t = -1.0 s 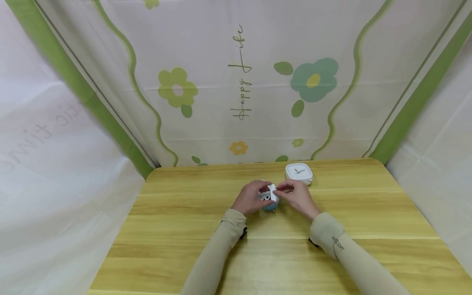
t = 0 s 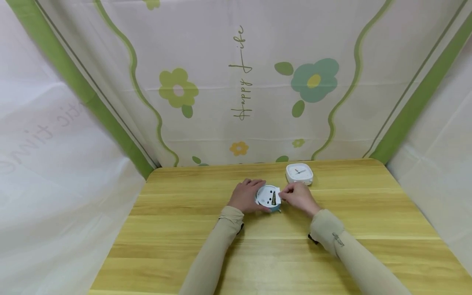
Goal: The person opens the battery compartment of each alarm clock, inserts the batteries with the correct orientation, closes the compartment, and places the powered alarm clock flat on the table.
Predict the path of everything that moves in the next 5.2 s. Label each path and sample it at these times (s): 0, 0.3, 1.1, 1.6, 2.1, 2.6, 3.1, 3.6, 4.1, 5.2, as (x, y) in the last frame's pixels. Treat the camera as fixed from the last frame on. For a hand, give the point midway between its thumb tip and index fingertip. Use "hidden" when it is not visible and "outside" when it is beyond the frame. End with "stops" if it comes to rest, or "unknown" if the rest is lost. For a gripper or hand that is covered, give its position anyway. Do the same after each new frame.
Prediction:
white battery cover: (278, 196) (280, 196) hidden hidden hidden hidden hidden (283, 193) (292, 205) hidden

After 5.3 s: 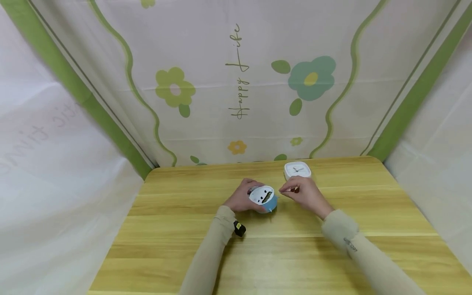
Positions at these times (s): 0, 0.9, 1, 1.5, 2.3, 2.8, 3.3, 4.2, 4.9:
white battery cover: hidden (284, 183) (285, 183) (292, 183) (288, 193) (289, 197) (289, 200) (274, 205) (274, 204)
right hand: (282, 194) (277, 181) (278, 181) (285, 181) (277, 195) (282, 200) (284, 202) (277, 210) (276, 208)

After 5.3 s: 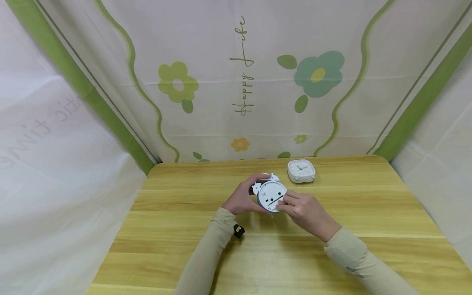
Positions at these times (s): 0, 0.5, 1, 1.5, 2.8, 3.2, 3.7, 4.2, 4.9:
right hand: (281, 209) (279, 209) (280, 209) (283, 211) (279, 213) (278, 214) (278, 215) (275, 205) (270, 198)

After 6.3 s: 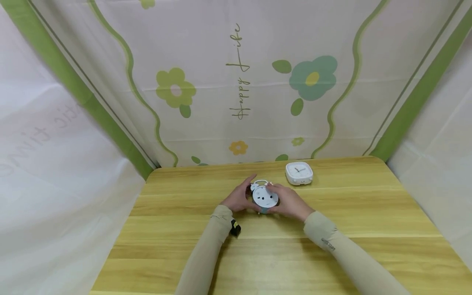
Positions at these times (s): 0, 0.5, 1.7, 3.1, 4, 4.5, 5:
blue twin-bell alarm clock: (265, 197) (263, 195) (268, 194) (269, 199) (270, 200) (268, 190) (268, 179)
left hand: (259, 192) (263, 186) (266, 196) (271, 200) (270, 202) (265, 190) (264, 185)
right hand: (267, 200) (268, 196) (268, 197) (274, 203) (274, 204) (273, 192) (271, 180)

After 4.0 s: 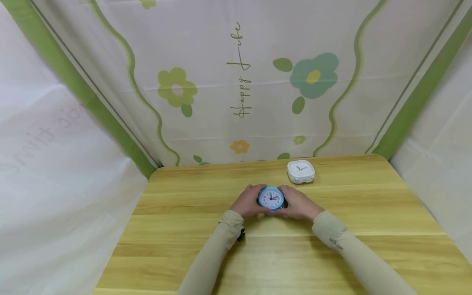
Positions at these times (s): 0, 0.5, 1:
blue twin-bell alarm clock: (271, 198) (270, 188) (269, 178)
left hand: (271, 200) (267, 188) (266, 184)
right hand: (275, 202) (274, 191) (273, 179)

